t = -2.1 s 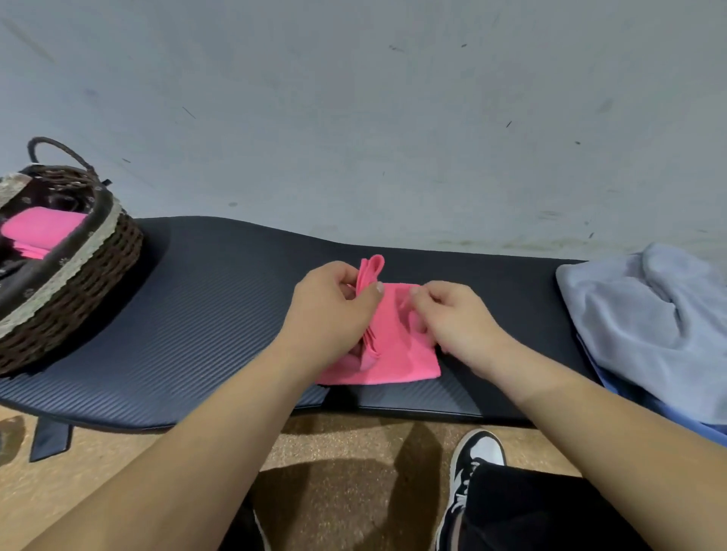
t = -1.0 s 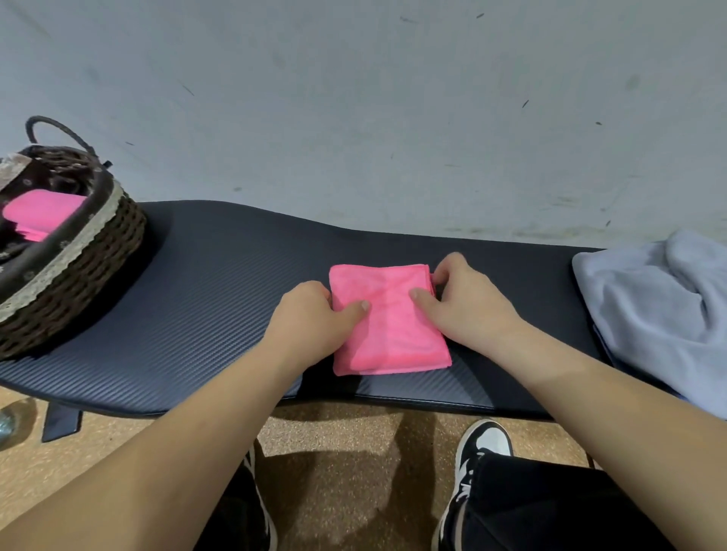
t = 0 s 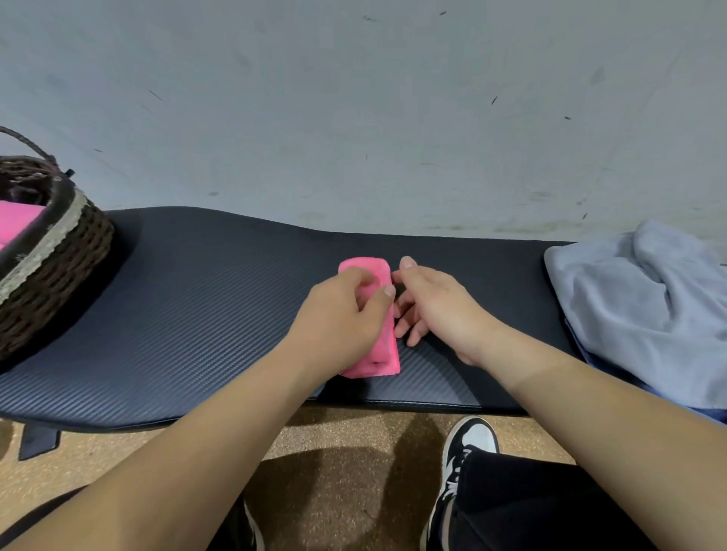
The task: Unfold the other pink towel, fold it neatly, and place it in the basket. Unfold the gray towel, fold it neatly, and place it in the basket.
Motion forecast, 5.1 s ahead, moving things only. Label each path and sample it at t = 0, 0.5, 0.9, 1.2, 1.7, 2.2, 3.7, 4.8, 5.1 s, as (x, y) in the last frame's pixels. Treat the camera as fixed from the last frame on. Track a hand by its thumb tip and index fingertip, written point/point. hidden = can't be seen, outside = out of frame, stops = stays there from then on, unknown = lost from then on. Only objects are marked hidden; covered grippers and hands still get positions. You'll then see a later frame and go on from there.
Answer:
pink towel: (377, 320) (370, 319) (343, 312) (277, 315) (25, 264) outside outside stops
gray towel: (647, 309) (647, 309) (647, 309) (647, 309) hidden hidden hidden (711, 316) outside
left hand: (387, 283)/(376, 274) (380, 304)/(351, 308) (351, 307)/(348, 302) (274, 333)/(264, 323) outside outside (50, 231)/(56, 217) (509, 301)/(507, 279) (582, 270)/(558, 209)
right hand: (402, 258)/(387, 294) (387, 288)/(382, 292) (352, 274)/(345, 256) (271, 275)/(292, 279) (25, 240)/(63, 256) outside (90, 206)/(108, 237) (711, 238)/(703, 256) outside

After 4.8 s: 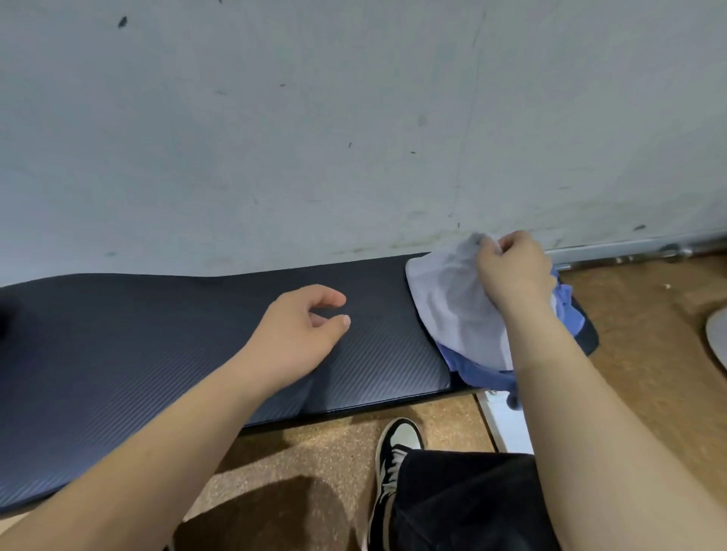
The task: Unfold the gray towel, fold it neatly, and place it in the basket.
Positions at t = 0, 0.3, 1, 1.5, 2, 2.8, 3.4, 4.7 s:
gray towel: (463, 301) (436, 244) (140, 312) (73, 357) (63, 348) outside (119, 399) (138, 367)
left hand: (345, 314)/(346, 297) (368, 285)/(354, 241) (176, 268)/(202, 259) (185, 311)/(176, 301) (108, 306)/(130, 307) outside (78, 386)/(81, 349) (304, 367)/(304, 345)
right hand: (489, 240)/(492, 253) (477, 163)/(466, 189) (250, 310)/(242, 268) (190, 267)/(216, 281) (220, 253)/(246, 272) (194, 159)/(291, 206) (200, 343)/(226, 309) (319, 372)/(330, 329)

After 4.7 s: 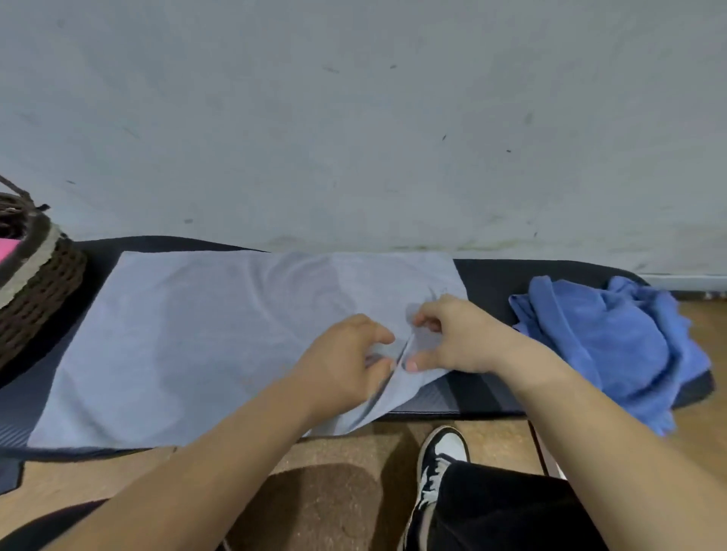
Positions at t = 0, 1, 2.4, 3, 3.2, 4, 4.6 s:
gray towel: (256, 339) (283, 342) (295, 339) (328, 332) (308, 322) (241, 346) (269, 348)
left hand: (391, 362)/(389, 339) (452, 406)/(442, 373) (468, 370)/(447, 361) (488, 337)/(469, 355) (416, 331)/(404, 349) (145, 361)/(128, 380) (153, 354)/(144, 365)
right hand: (404, 369)/(413, 326) (443, 270)/(455, 275) (489, 251)/(486, 241) (545, 228)/(552, 211) (489, 214)/(491, 193) (210, 246)/(216, 222) (270, 317)/(297, 281)

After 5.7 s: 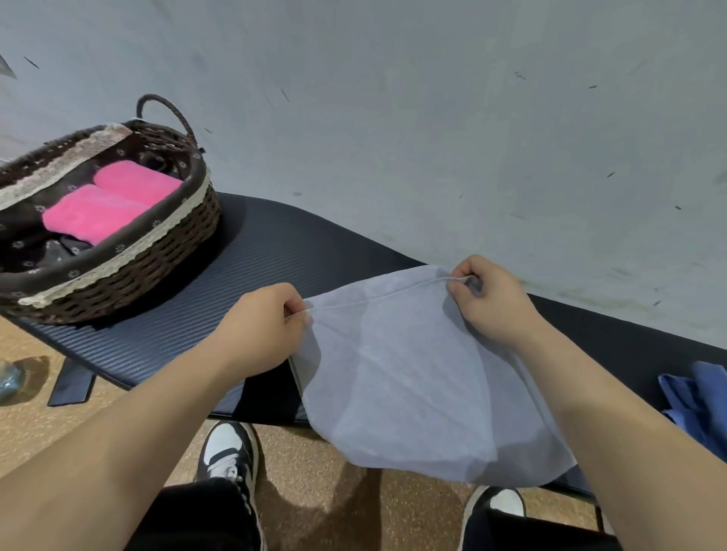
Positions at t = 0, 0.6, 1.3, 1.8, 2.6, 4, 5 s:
gray towel: (415, 375) (407, 374) (419, 370) (425, 365) (425, 359) (432, 344) (437, 347)
left hand: (308, 310)/(303, 315) (293, 297)/(292, 304) (303, 306)/(302, 304) (322, 257)/(324, 255) (410, 488)/(405, 395) (353, 381)/(359, 387) (347, 291)/(325, 313)
right hand: (452, 283)/(455, 286) (437, 260)/(445, 268) (464, 272)/(459, 270) (486, 275)/(491, 261) (457, 460)/(471, 377) (490, 412)/(520, 440) (519, 308)/(516, 316)

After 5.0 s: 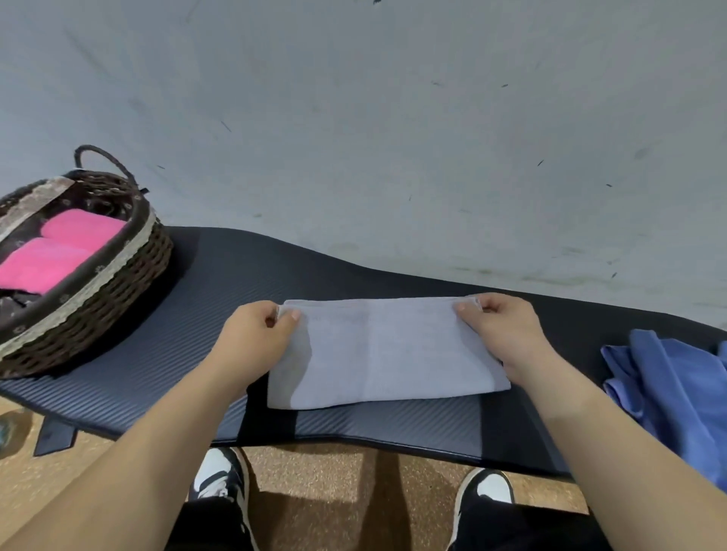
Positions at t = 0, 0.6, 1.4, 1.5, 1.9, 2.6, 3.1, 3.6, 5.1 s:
gray towel: (384, 350) (385, 341) (351, 353) (341, 359) (410, 374) (408, 371) (401, 368) (455, 378) (157, 324)
left hand: (292, 308)/(270, 333) (296, 299)/(278, 285) (292, 287)/(276, 306) (284, 279)/(263, 301) (410, 303)/(390, 309) (377, 335)/(345, 333) (385, 331)/(359, 327) (445, 323)/(429, 319) (169, 344)/(161, 299)
right hand: (461, 302)/(459, 310) (467, 283)/(479, 281) (395, 337)/(410, 308) (392, 337)/(406, 306) (443, 313)/(430, 347) (425, 346)/(443, 360) (394, 418)/(408, 323) (462, 318)/(439, 340) (259, 308)/(261, 304)

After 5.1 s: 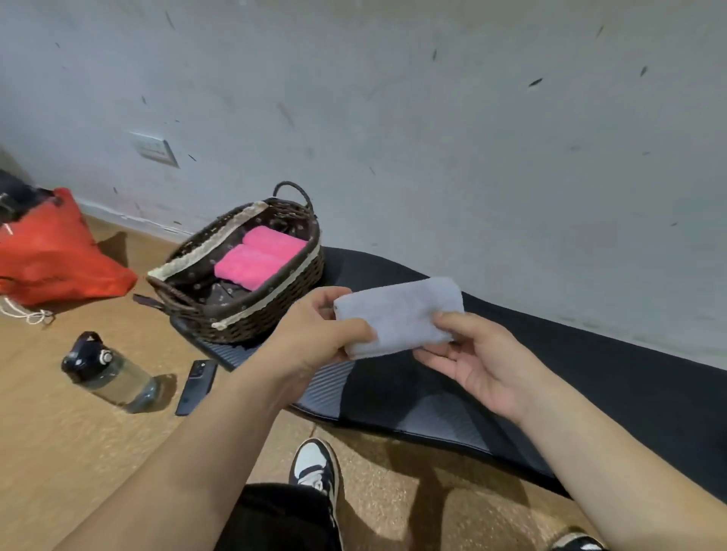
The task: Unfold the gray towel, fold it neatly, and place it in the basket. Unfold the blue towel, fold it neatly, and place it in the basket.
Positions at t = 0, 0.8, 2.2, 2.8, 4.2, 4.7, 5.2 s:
gray towel: (399, 316) (249, 282) (209, 279) stops
blue towel: outside outside outside outside (545, 359) (511, 366) (495, 362)
left hand: (372, 335)/(358, 301) (215, 248)/(203, 244) (313, 246)/(303, 265) (636, 397)/(631, 393) (611, 342)/(601, 344) (479, 355)/(500, 365) (508, 358)/(507, 314)
right hand: (432, 320)/(424, 317) (272, 226)/(264, 258) (356, 253)/(342, 280) outside (678, 368)/(680, 329) (565, 390)/(582, 338) (546, 356)/(541, 351)

